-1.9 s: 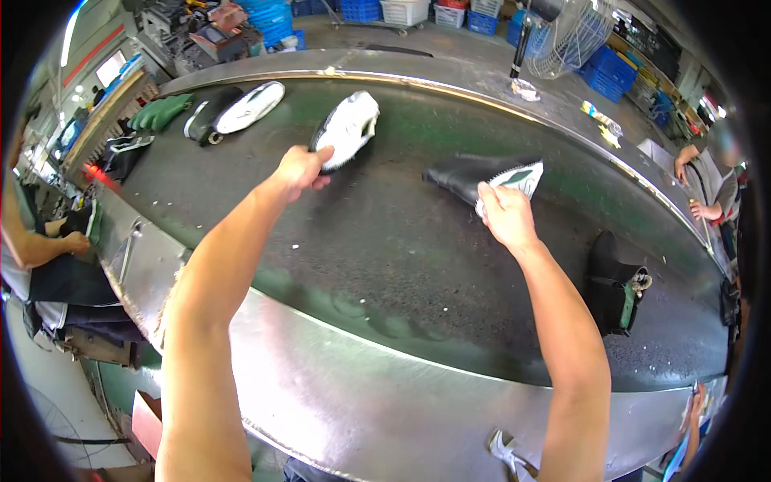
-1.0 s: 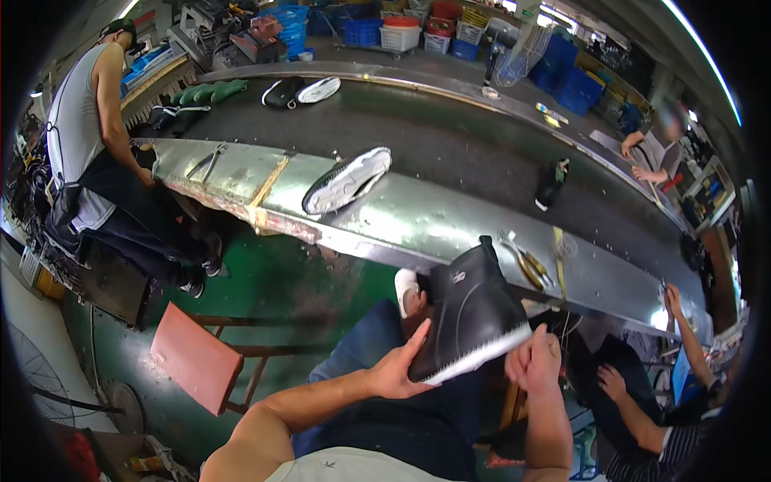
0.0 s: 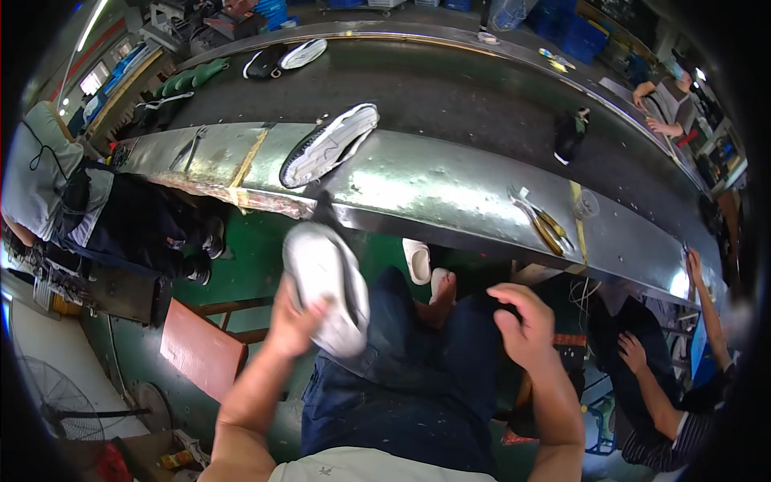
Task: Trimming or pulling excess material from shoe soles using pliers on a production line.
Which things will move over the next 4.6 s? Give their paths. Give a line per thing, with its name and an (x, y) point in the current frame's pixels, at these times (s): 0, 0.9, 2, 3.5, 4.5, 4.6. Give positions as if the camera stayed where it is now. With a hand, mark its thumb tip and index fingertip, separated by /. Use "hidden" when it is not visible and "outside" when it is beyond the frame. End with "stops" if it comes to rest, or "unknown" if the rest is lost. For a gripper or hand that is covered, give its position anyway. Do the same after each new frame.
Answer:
black shoe with white underside on a last: (328, 146) (349, 188) (416, 338) (370, 330) (368, 333) (368, 338)
black shoe with white underside on a last: (325, 283) (265, 164) stops
metal pliers with yellowish handles: (540, 221) (540, 221) (455, 314) (397, 319) (432, 296) (430, 311)
left hand: (327, 298)/(309, 262) (336, 205)/(325, 193) (426, 330)/(421, 286) (366, 301)/(369, 282) (376, 366)/(378, 320) (378, 376)/(379, 332)
right hand: (495, 313)/(496, 293) (516, 248)/(526, 223) (424, 354)/(449, 325) (398, 335)/(405, 326) (398, 326)/(405, 309) (390, 336)/(400, 317)

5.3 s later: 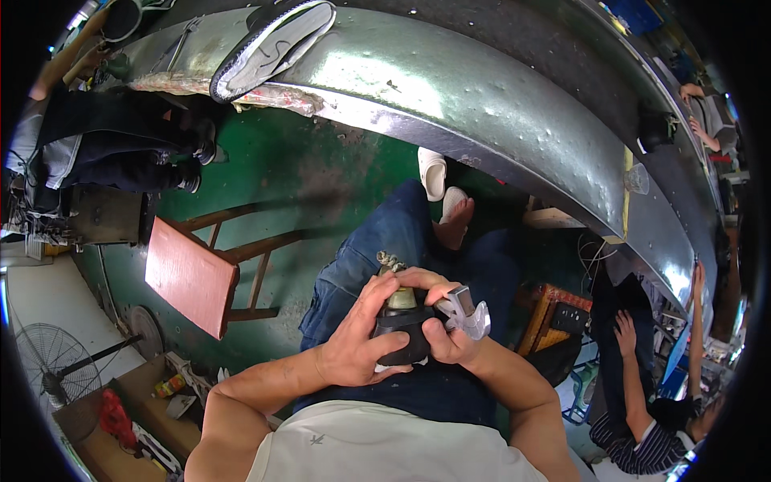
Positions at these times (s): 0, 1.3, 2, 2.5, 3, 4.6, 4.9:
black shoe with white underside on a last: (404, 323) (450, 287) (463, 296) (458, 291) (456, 286) (460, 287) (479, 271)
metal pliers with yellowish handles: (463, 316) (497, 291) (481, 321) (472, 311) (472, 306) (467, 305) (507, 313)
left hand: (407, 366)/(405, 337) (444, 261)/(447, 266) (446, 322)/(453, 285) (439, 264)/(448, 277) (440, 270)/(441, 261) (433, 320)/(440, 271) (437, 299)/(460, 247)
right hand: (421, 322)/(425, 301) (463, 306)/(468, 282) (483, 346)/(480, 332) (475, 334)/(484, 327) (478, 333)/(482, 317) (469, 319)/(474, 319) (505, 322)/(491, 320)

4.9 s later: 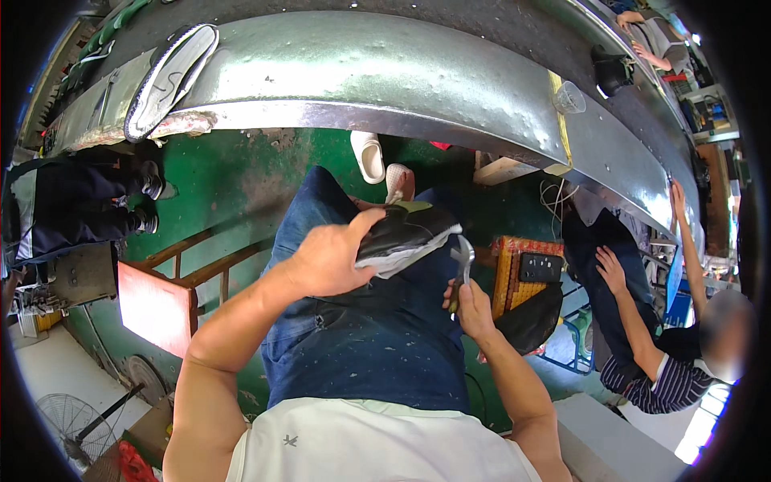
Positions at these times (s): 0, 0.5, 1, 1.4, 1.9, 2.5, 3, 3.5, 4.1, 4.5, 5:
black shoe with white underside on a last: (404, 236) (389, 259) (398, 257) (402, 262) (408, 261) (395, 260) (398, 256) (398, 251) (401, 259) stops
metal pliers with yellowish handles: (461, 275) (461, 272) (436, 269) (433, 264) (439, 265) (421, 254) (419, 260) (414, 258) (456, 253) (445, 217) (433, 231)
left hand: (366, 275)/(376, 216) (419, 239)/(408, 207) (395, 238)/(389, 232) (400, 239)/(396, 237) (405, 241)/(401, 238) (391, 214)/(402, 229) (402, 228)/(400, 223) (407, 220)/(404, 224) (422, 233)/(408, 226) (424, 232)/(410, 227) (421, 238)/(413, 231)
right hand: (460, 285)/(447, 286) (456, 299)/(456, 288) (435, 298)/(433, 295) (433, 288)/(434, 288) (440, 291)/(443, 282) (423, 277)/(437, 281) (415, 276)/(421, 280) (405, 266)/(399, 275) (458, 274)/(460, 282) (453, 233)/(450, 248) (441, 241)/(446, 254)

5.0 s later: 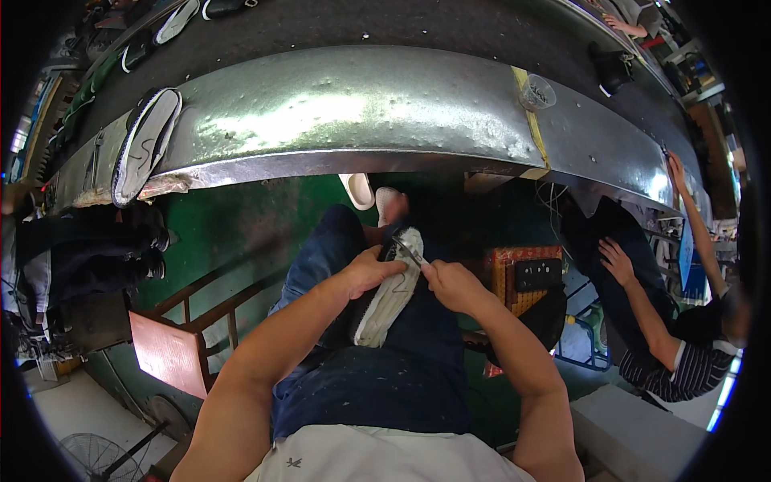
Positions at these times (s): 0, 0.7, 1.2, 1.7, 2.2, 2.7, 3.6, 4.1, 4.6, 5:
black shoe with white underside on a last: (385, 289) (385, 285) (369, 270) (341, 287) (344, 318) (352, 319) (355, 321) (354, 320) (358, 316) (364, 304)
metal pliers with yellowish handles: (416, 257) (441, 300) (448, 312) (404, 303) (418, 317) (402, 328) (399, 304) (382, 316) (371, 326) (445, 305)
left hand: (405, 266)/(399, 258) (403, 260)/(404, 255) (360, 243)/(366, 234) (321, 300)/(318, 283) (303, 295)/(316, 305) (354, 294)/(340, 311) (357, 318)/(344, 310) (354, 323)/(346, 309) (333, 356)/(320, 314) (328, 350)/(338, 318)
right hand: (424, 266)/(433, 278) (439, 321)/(439, 319) (443, 328)/(438, 321) (404, 317)/(399, 319) (414, 339)/(415, 333) (409, 353)/(412, 350) (406, 321)/(413, 326) (388, 330)/(398, 332) (382, 342)/(390, 337) (452, 309)/(435, 317)

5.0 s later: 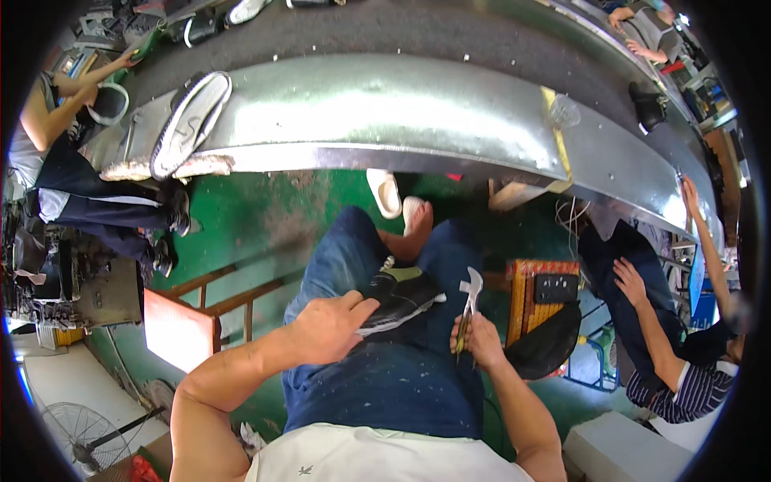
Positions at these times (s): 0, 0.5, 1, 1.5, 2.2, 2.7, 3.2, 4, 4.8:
black shoe with white underside on a last: (395, 298) (409, 292) (421, 294) (433, 294) (426, 293) stops
metal pliers with yellowish handles: (467, 310) (479, 317) (448, 327) (446, 321) (444, 317) (447, 317) (455, 309) (431, 309) (452, 306)
left hand: (354, 340)/(369, 308) (455, 255)/(439, 241) (398, 301)/(398, 290) (407, 308)/(401, 306) (410, 321)/(408, 269) (413, 316)/(408, 266) (415, 313)/(431, 283) (416, 307)/(401, 267) (409, 323)/(409, 282)
right hand: (474, 313)/(456, 321) (469, 338)/(467, 328) (454, 353)/(458, 349) (447, 339)/(452, 345) (456, 325)/(460, 314) (466, 333)/(461, 310) (469, 317)/(469, 307) (439, 320)/(447, 320) (455, 322)/(454, 329)

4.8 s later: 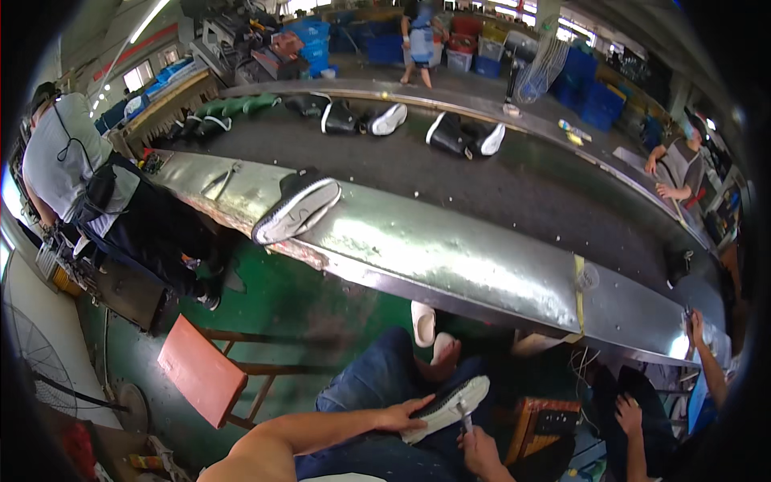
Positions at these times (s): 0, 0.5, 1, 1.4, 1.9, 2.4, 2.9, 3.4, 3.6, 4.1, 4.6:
black shoe with white underside on a last: (446, 406) (441, 396) (459, 314) (470, 293) (475, 296) (474, 289) (474, 292) (499, 289) (489, 300) (492, 299) (534, 263)
metal pliers with yellowish handles: (466, 418) (485, 408) (451, 448) (453, 445) (466, 449) stops
left hand: (425, 428)/(432, 396) (421, 403)/(428, 383) (436, 307)/(465, 320) (446, 279)/(487, 293) (448, 280)/(487, 295) (446, 272)/(480, 284) (453, 271)/(440, 240) (490, 258)/(498, 236) (484, 257)/(491, 244) (495, 251)/(505, 258) (339, 250)/(322, 218)
right hand: (465, 432)/(462, 438) (480, 421)/(469, 428) (451, 456)/(467, 453) (454, 455)/(468, 443) (479, 339)/(498, 301) (509, 268)/(486, 261) (518, 270)/(500, 249) (483, 326)/(516, 257) (476, 330)/(511, 260) (473, 319)/(514, 279) (558, 279)/(550, 268)

